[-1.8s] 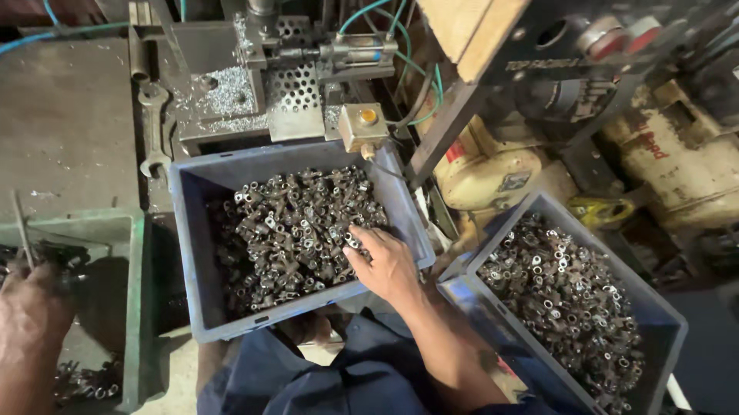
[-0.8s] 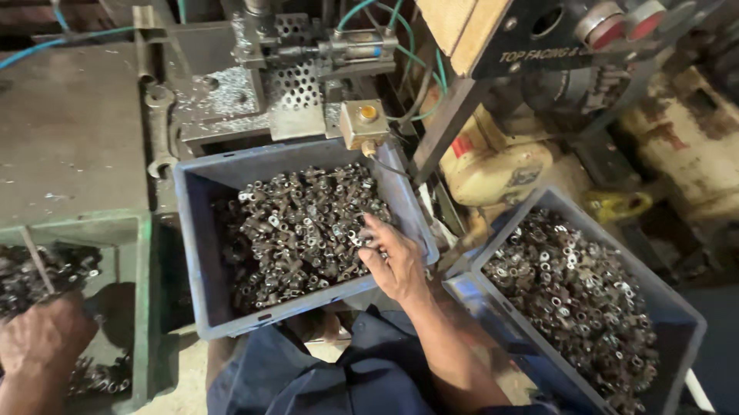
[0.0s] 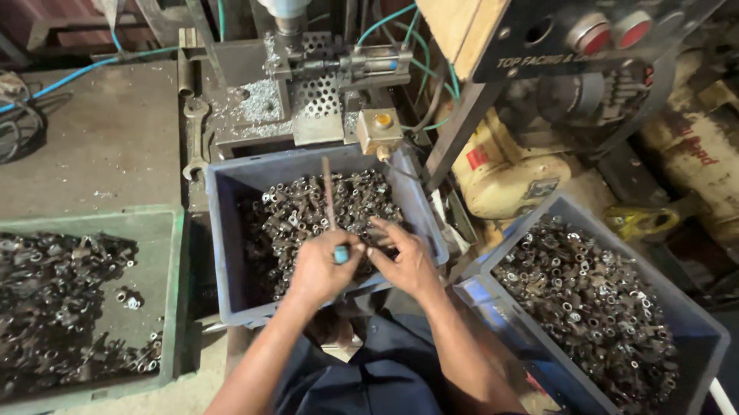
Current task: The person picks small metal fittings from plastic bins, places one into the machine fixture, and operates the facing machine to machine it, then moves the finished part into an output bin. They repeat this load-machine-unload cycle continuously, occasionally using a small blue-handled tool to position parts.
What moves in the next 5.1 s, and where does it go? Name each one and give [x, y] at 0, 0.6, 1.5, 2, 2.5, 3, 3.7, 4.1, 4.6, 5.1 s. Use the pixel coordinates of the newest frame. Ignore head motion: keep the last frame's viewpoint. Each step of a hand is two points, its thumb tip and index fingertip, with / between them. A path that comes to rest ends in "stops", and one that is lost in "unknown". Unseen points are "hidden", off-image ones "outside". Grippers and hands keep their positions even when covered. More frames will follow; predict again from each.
blue-handled metal file: [331, 216] [335, 187] [262, 62] [256, 190] [260, 198] [261, 196] [127, 228] [111, 262] [91, 259] [298, 238]
small metal fitting: [363, 248] [378, 238] [375, 233] [361, 196] [317, 77] [295, 56] stops
small metal fitting: hidden hidden hidden hidden hidden hidden hidden hidden [141, 274] [326, 241]
left hand: [357, 245]/[351, 239] [345, 221]/[335, 181] [268, 83]/[264, 76] [255, 200]/[249, 188] [258, 202]/[257, 186] [259, 204]/[257, 185] [144, 248]/[143, 236] [127, 299]/[125, 305] [156, 279]/[132, 270] [327, 246]/[326, 227]
right hand: [373, 251]/[374, 218] [370, 250]/[371, 230] [377, 247]/[376, 235] [372, 201]/[369, 191] [328, 77]/[331, 78] [352, 117]/[360, 96] [395, 231]/[405, 210] [392, 234]/[399, 216] [386, 233]/[393, 216] [331, 270]/[331, 238]

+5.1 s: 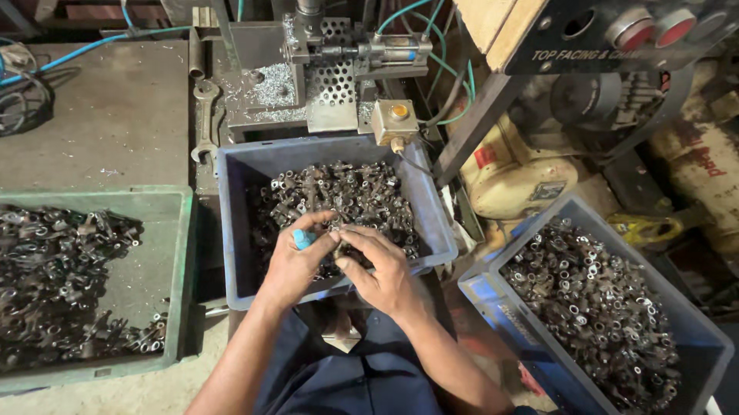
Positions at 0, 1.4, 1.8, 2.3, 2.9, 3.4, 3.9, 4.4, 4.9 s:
blue-handled metal file: [307, 227] [277, 214] [288, 74] [309, 65] [322, 64] [277, 163] [282, 184] [282, 183] [257, 170]
small metal fitting: [336, 232] [434, 206] [430, 206] [428, 207] [420, 205] [413, 192] [330, 67] [314, 41] [314, 41]
left hand: [336, 237]/[335, 218] [277, 223]/[274, 211] [277, 81]/[282, 73] [283, 57]/[277, 62] [296, 65]/[291, 61] [277, 172]/[277, 162] [278, 194]/[279, 179] [278, 192]/[279, 180] [262, 182]/[258, 169]
right hand: [340, 261]/[342, 229] [434, 216]/[437, 208] [428, 218]/[428, 211] [425, 223]/[424, 215] [426, 219]/[426, 211] [424, 195]/[422, 188] [345, 73]/[347, 73] [338, 98]/[346, 73] [392, 131]/[408, 113]

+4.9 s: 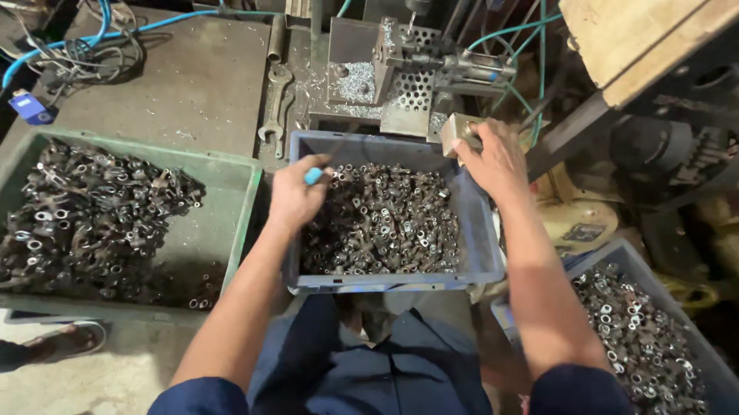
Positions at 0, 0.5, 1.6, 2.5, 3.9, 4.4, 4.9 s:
blue-handled metal file: [324, 160] [118, 179] [156, 203] [330, 204] [361, 94] [403, 69] [351, 56]
small metal fitting: hidden hidden [187, 211] [485, 220] [480, 218] stops
left hand: [327, 172]/[325, 159] [133, 211]/[138, 206] [190, 212]/[185, 202] [334, 223]/[332, 216] [362, 102]/[369, 88] [381, 64]/[378, 63] [368, 86]/[371, 77]
right hand: [458, 147]/[477, 132] [463, 234]/[476, 219] [426, 247]/[431, 227] [494, 218]/[493, 205] [473, 230]/[475, 222] stops

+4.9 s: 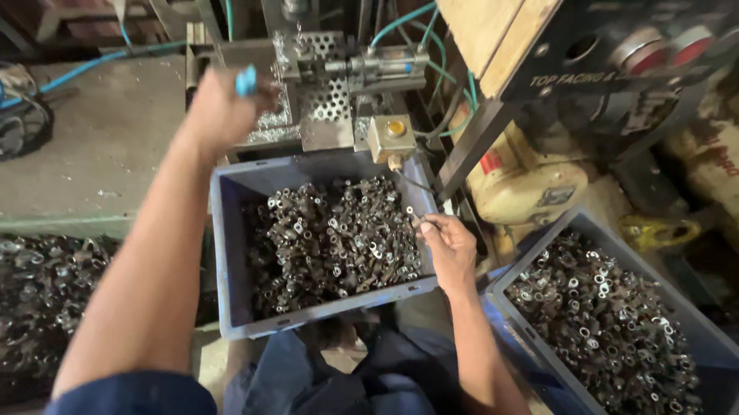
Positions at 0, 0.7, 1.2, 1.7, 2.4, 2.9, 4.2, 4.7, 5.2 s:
blue-handled metal file: [246, 78] [270, 213] [272, 209] [241, 205] [35, 259] [35, 266] [51, 274] [288, 263] [290, 245]
small metal fitting: [416, 219] [317, 84] [303, 57] stops
small metal fitting: hidden hidden hidden hidden hidden hidden [113, 284] [323, 272] [435, 227]
left hand: [273, 106]/[276, 95] [264, 221]/[265, 203] [266, 220]/[266, 202] [247, 211]/[241, 196] [73, 291]/[67, 290] [69, 292]/[70, 290] [110, 287]/[97, 295] [311, 267]/[316, 271] [291, 271]/[284, 238]
right hand: [425, 227]/[425, 218] [341, 87]/[342, 86] [332, 95]/[336, 79] [390, 143]/[405, 121] [409, 239]/[417, 223] [408, 240]/[416, 225] [367, 264]/[365, 243] [329, 275]/[326, 254] [424, 231]/[428, 221]

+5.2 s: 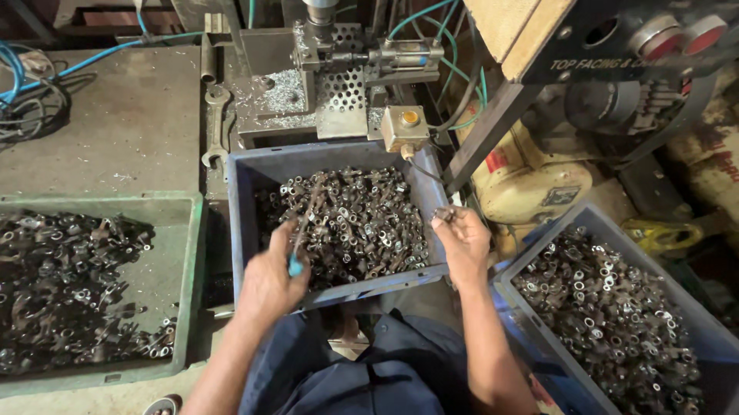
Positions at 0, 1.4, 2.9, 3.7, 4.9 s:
blue-handled metal file: [303, 231] [254, 87] [286, 195] [249, 181] [71, 263]
small metal fitting: [446, 216] [422, 215] [324, 46] stops
left hand: [303, 256]/[297, 223] [282, 103]/[282, 93] [281, 205]/[280, 191] [253, 195]/[250, 181] [89, 292]/[88, 303]
right hand: [433, 222]/[438, 212] [429, 225]/[428, 216] [347, 70]/[344, 62] [399, 136]/[415, 119] [415, 240]/[422, 223]

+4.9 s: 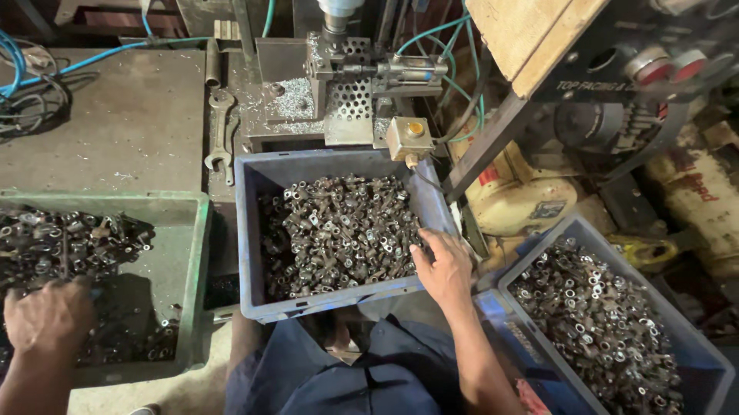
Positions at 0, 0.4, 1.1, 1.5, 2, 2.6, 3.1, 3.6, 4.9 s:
blue-handled metal file: [65, 263] [98, 274] [304, 234] [293, 230] [287, 228] [280, 157] [332, 81] [281, 68] [292, 200]
small metal fitting: hidden [143, 271] [395, 237] [445, 224] [440, 226] [432, 221] [431, 223] [432, 223] [346, 64]
left hand: [81, 293]/[79, 305] [142, 279]/[137, 267] [316, 255]/[302, 223] [292, 257]/[286, 235] [286, 251]/[281, 231] [290, 159]/[292, 147] [308, 82]/[306, 81] [302, 91]/[299, 83] [287, 208]/[288, 193]
right hand: [415, 247]/[422, 232] [390, 253]/[391, 234] [397, 240]/[395, 225] [437, 233]/[450, 216] [433, 236]/[437, 220] [433, 231]/[436, 222] [437, 232]/[437, 227] [439, 231]/[438, 224] [361, 106]/[368, 90]

